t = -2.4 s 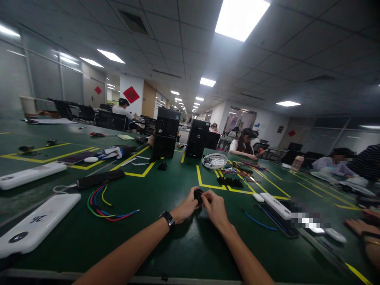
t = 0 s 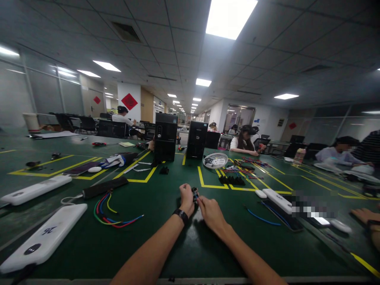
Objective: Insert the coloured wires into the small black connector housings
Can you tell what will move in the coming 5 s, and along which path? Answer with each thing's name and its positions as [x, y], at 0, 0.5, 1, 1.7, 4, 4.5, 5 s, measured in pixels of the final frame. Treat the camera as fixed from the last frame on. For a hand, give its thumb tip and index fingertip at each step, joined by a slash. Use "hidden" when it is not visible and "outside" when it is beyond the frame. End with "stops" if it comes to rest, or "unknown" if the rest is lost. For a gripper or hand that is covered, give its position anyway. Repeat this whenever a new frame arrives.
small black connector housing: [195, 195] [196, 194] [182, 186] [191, 190] [173, 171] stops
short blue wire: [198, 199] [197, 199] [194, 203] [114, 207] stops
left hand: [190, 186]/[188, 185] [191, 185]/[187, 183] [180, 181]/[178, 179] [188, 176]/[189, 180] unknown
right hand: [199, 201]/[197, 208] [198, 199]/[195, 208] [198, 207]/[196, 217] [192, 193]/[190, 184] [173, 169]/[173, 164] [175, 168]/[176, 161] [220, 179]/[219, 177]

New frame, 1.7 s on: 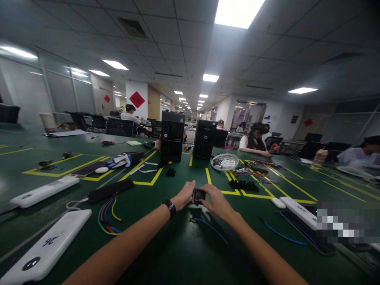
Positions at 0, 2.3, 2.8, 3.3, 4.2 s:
small black connector housing: [199, 196] [180, 172] stops
small black connector housing: [234, 184] [234, 184] [234, 184] [239, 183] [199, 204]
right hand: [201, 201]/[199, 191] [180, 171]/[180, 165] [182, 170]/[183, 162] [231, 184]/[229, 181] [273, 228]/[270, 223]

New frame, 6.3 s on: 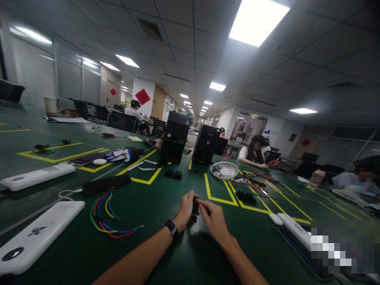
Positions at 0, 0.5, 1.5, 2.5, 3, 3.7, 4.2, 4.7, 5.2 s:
small black connector housing: [195, 206] [194, 206] hidden [193, 200] [195, 200] [192, 197] [194, 199] [195, 199] [186, 191]
short blue wire: hidden hidden hidden hidden hidden [188, 203] [192, 205] [188, 205] [186, 219]
right hand: [202, 205]/[195, 199] [199, 206]/[193, 201] [200, 209]/[195, 213] [200, 205]/[196, 214] [203, 205]/[199, 215] [193, 210]/[189, 216] [198, 208]/[193, 216] [194, 210]/[190, 218] [197, 215]/[195, 217]

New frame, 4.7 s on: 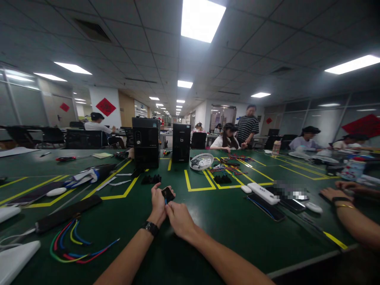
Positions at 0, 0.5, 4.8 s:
small black connector housing: [169, 194] [158, 190] [166, 178]
short blue wire: [166, 202] [167, 215] hidden
left hand: [162, 189]/[158, 182] [153, 181]/[151, 178] [119, 225]/[141, 223]
right hand: [169, 204]/[167, 212] [173, 207]/[173, 210] [209, 179]/[211, 175]

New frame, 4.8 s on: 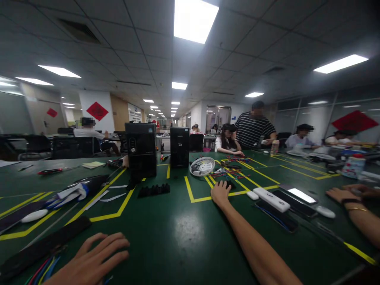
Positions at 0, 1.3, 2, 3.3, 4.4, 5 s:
small black connector housing: [222, 184] [179, 221] [167, 209] [172, 213] [169, 211] [168, 212]
left hand: [111, 263]/[138, 255] [175, 209]/[179, 207] [162, 198]/[167, 197] [169, 207]/[175, 203] [165, 205]/[169, 199] [161, 205]/[164, 200]

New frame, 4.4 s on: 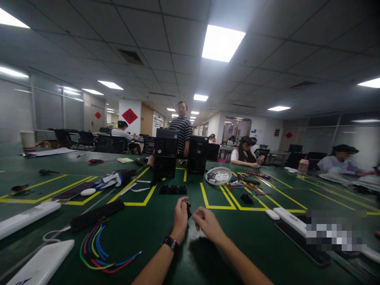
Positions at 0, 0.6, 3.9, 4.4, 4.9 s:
small black connector housing: [188, 210] [186, 211] [199, 228] [199, 226] [196, 226]
short blue wire: hidden [190, 215] [214, 219] stops
left hand: [186, 203]/[189, 199] [182, 203]/[183, 199] [202, 233]/[203, 220] [201, 235]/[202, 217] [199, 232]/[198, 217]

